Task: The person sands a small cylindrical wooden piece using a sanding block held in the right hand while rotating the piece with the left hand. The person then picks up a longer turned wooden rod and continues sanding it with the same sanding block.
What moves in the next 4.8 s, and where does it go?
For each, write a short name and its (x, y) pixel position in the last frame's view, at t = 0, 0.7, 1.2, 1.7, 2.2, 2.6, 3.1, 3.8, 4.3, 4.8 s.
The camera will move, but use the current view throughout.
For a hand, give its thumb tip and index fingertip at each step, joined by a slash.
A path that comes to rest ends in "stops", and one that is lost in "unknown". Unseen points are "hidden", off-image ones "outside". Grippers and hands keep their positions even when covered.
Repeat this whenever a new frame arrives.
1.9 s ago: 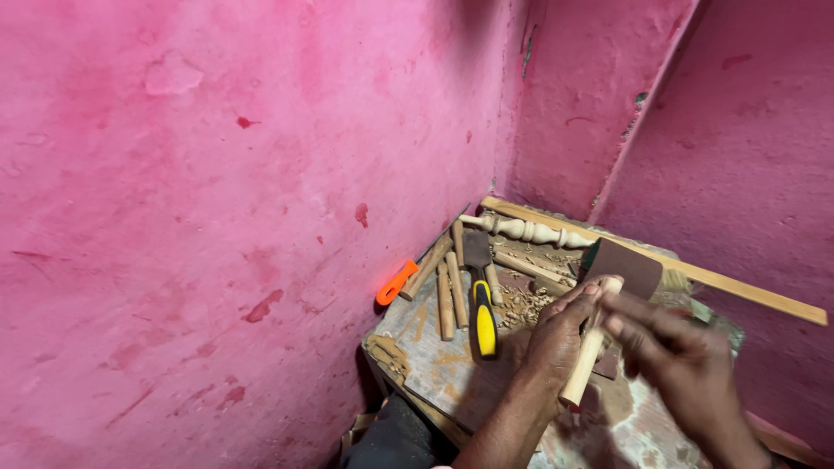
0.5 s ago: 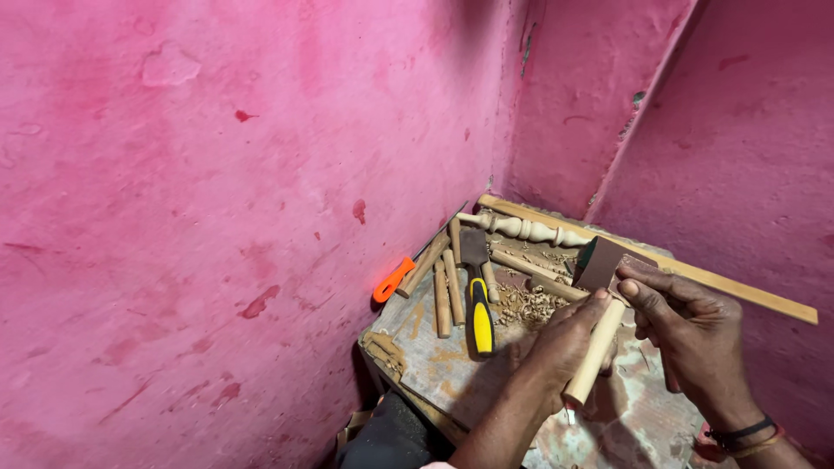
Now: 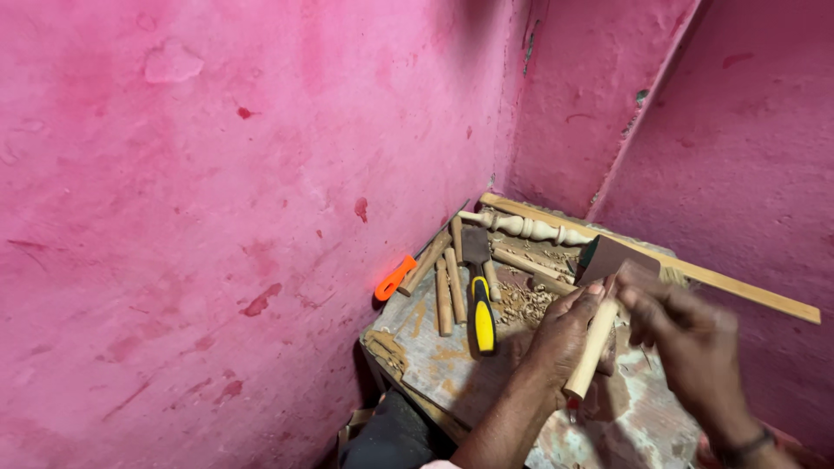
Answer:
plain wooden dowel: (594, 340) (592, 340) (586, 329) (594, 330) (595, 346) (585, 338) (580, 325) (592, 344) (590, 332) (591, 324)
small sandpaper piece: (620, 281) (619, 276) (592, 312) (602, 298) (619, 284) (602, 287) (582, 320) (612, 289) (593, 324) (594, 313)
left hand: (594, 287)/(621, 288) (594, 278)/(619, 305) (572, 288)/(606, 296) (591, 272)/(619, 306) (596, 284)/(616, 311) (589, 269)/(615, 291) (573, 271)/(607, 271) (592, 283)/(616, 300) (586, 276)/(615, 278) (583, 273)/(617, 270)
right hand: (629, 303)/(624, 289) (629, 304)/(623, 283) (612, 327)/(603, 310) (615, 323)/(608, 302) (629, 312)/(623, 294) (615, 315)/(612, 297) (596, 331)/(587, 306) (624, 317)/(617, 296) (608, 336)/(597, 318) (609, 332)/(600, 315)

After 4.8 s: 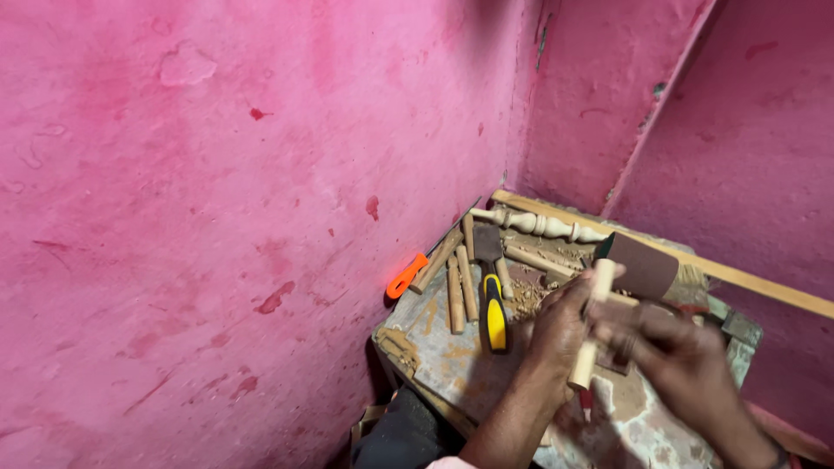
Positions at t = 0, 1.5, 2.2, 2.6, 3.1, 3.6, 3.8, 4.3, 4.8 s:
plain wooden dowel: (592, 324) (584, 326) (584, 327) (582, 326) (595, 342) (592, 335) (593, 342) (588, 339) (588, 333)
small sandpaper piece: (594, 313) (588, 315) (587, 320) (584, 323) (611, 291) (596, 320) (614, 277) (604, 297) (592, 317)
left hand: (583, 273)/(618, 270) (575, 279)/(613, 289) (579, 272)/(607, 272) (568, 269)/(600, 267) (592, 279)/(618, 308) (585, 275)/(626, 288) (587, 280)/(611, 305) (584, 278)/(612, 296) (577, 278)/(621, 292)
right hand: (610, 333)/(600, 315) (604, 331)/(595, 310) (610, 341)/(600, 320) (599, 341)/(588, 315) (630, 327)/(620, 311) (620, 336)/(611, 318) (622, 306)/(616, 285) (621, 315)/(616, 296) (607, 337)/(599, 317)

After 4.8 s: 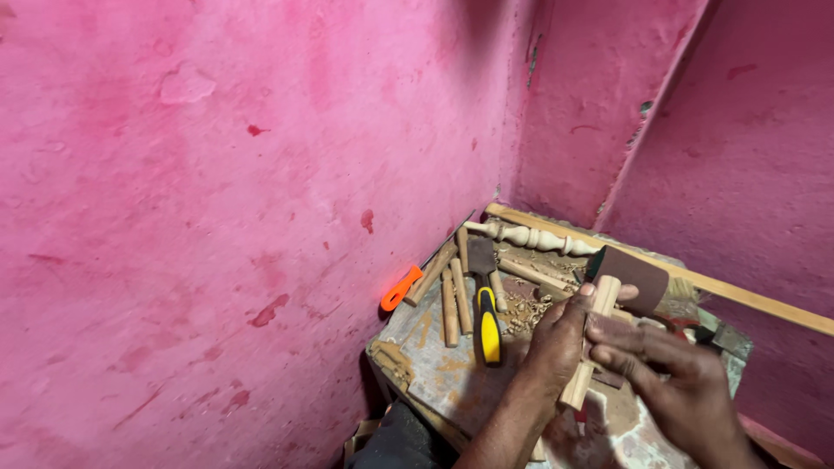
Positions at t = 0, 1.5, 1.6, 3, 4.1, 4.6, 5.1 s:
plain wooden dowel: (590, 343) (594, 346) (596, 345) (552, 291) (581, 309) (560, 344) (600, 308)
small sandpaper piece: (594, 327) (611, 296) (637, 280) (560, 362) stops
left hand: (579, 288)/(623, 303) (590, 291)/(618, 312) (589, 291)/(620, 310) (564, 253)/(573, 264) (587, 299)/(565, 275) (459, 245)/(461, 261) (594, 280)/(608, 295)
right hand: (608, 347)/(601, 327) (622, 322)/(615, 302) (653, 298)/(649, 278) (701, 327)/(705, 310) (598, 359)/(584, 325) (598, 365)/(583, 399) (625, 320)/(601, 364)

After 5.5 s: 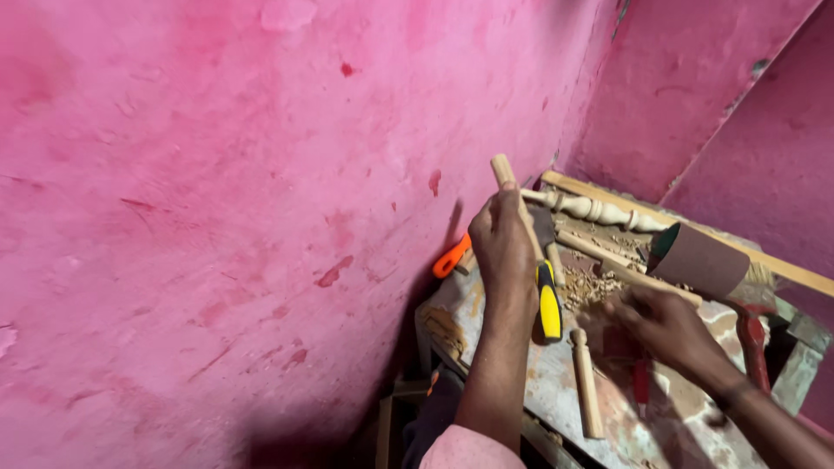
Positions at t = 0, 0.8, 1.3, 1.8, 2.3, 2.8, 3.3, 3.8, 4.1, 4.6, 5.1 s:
plain wooden dowel: (519, 210) (522, 217) (536, 224) (550, 229) (557, 235) (580, 236) (595, 247) (675, 285) (683, 288) (688, 292) (697, 297)
turned wooden rod with knob end: (586, 383) (586, 383) (586, 383) (586, 383) (586, 383) (586, 383) (731, 297) outside outside outside outside
chisel with yellow and black handle: (546, 276) (585, 288) (605, 294) (643, 322) (640, 326) (666, 334) stops
left hand: (508, 183)/(529, 206) (506, 196)/(531, 196) (525, 199)/(551, 202) (541, 206)/(565, 209) (556, 211)/(575, 213) (572, 218)/(574, 223) (630, 248)/(568, 238) (727, 295)/(680, 262) (738, 304)/(673, 263) (742, 309)/(693, 270) (755, 314)/(732, 298)
right hand: (609, 310)/(611, 312) (522, 276)/(531, 278) (603, 299)/(614, 283) (637, 331)/(646, 304) (629, 336)/(646, 308) (580, 398)/(600, 406) (723, 303)/(695, 316) (800, 326)/(790, 314) (773, 337)/(771, 314) (764, 343)/(755, 315) (771, 345)/(765, 317)

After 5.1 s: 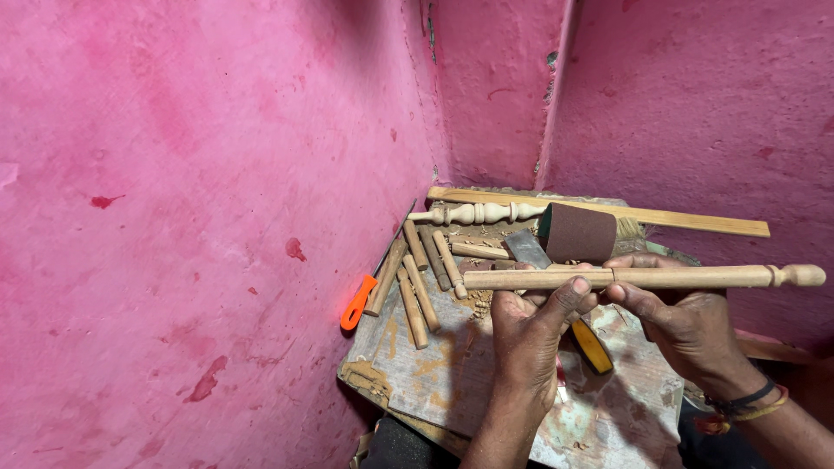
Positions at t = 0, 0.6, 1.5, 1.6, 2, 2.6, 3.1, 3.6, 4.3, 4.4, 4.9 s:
plain wooden dowel: (538, 279) (518, 267) (527, 288) (527, 288) (523, 292) (529, 295) (527, 299) (543, 314) (546, 323) stops
turned wooden rod with knob end: (717, 278) (714, 260) (702, 288) (702, 290) (687, 281) (687, 280) (684, 281) (673, 279) stops
left hand: (581, 280)/(568, 267) (544, 291)/(535, 274) (531, 315)/(533, 273) (530, 317)/(532, 276) (544, 309)/(542, 278) (581, 312)/(576, 275) (578, 313)/(576, 285) (575, 320)/(572, 292) (584, 321)/(573, 326) (584, 321)/(575, 322) (582, 324)/(578, 317)
right hand: (621, 291)/(613, 266) (626, 279)/(613, 264) (602, 305)/(595, 280) (600, 307)/(594, 280) (602, 299)/(592, 278) (610, 298)/(597, 278) (607, 302)/(593, 283) (603, 311)/(594, 292) (603, 324)/(592, 301) (602, 323)/(592, 301) (598, 326)/(588, 307)

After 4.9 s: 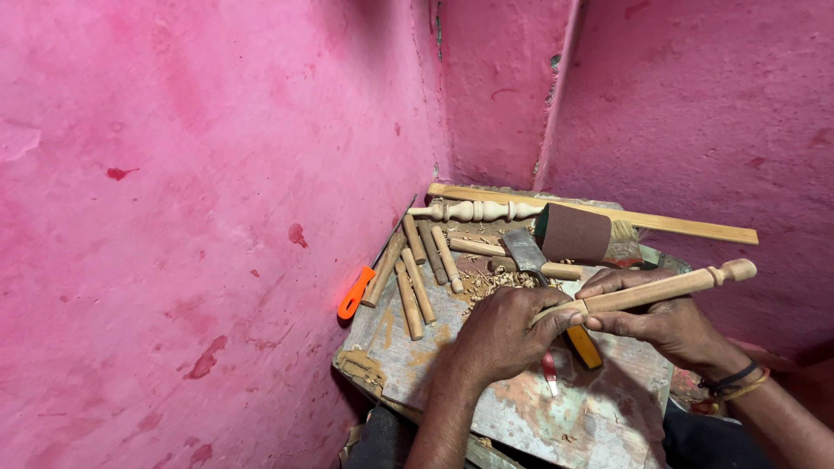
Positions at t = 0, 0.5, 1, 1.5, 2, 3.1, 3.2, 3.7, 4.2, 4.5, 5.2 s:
plain wooden dowel: (540, 319) (534, 321) (531, 337) (535, 344) (502, 309) (520, 305) (516, 302) (524, 304) (523, 312) (497, 299) (490, 299)
turned wooden rod with knob end: (670, 287) (665, 288) (657, 293) (652, 281) (519, 173) (553, 280) (542, 290) (542, 291) (539, 304) (513, 294) (508, 285)
left hand: (578, 318)/(574, 312) (578, 317)/(571, 318) (578, 324)/(570, 331) (585, 318)/(576, 331) (499, 244)/(517, 246) (504, 243)/(515, 236) (491, 245)/(501, 233) (499, 248)/(508, 235) (516, 260)/(506, 239) (478, 252)/(471, 237) (473, 242)/(466, 228)
right hand: (593, 322)/(584, 304) (591, 326)/(581, 306) (588, 339)/(575, 316) (598, 330)/(588, 307) (624, 265)/(600, 248) (563, 292)/(549, 278) (553, 306)/(537, 278) (552, 309)/(543, 278) (552, 320)/(543, 292) (555, 342)/(535, 294) (553, 349)/(545, 316)

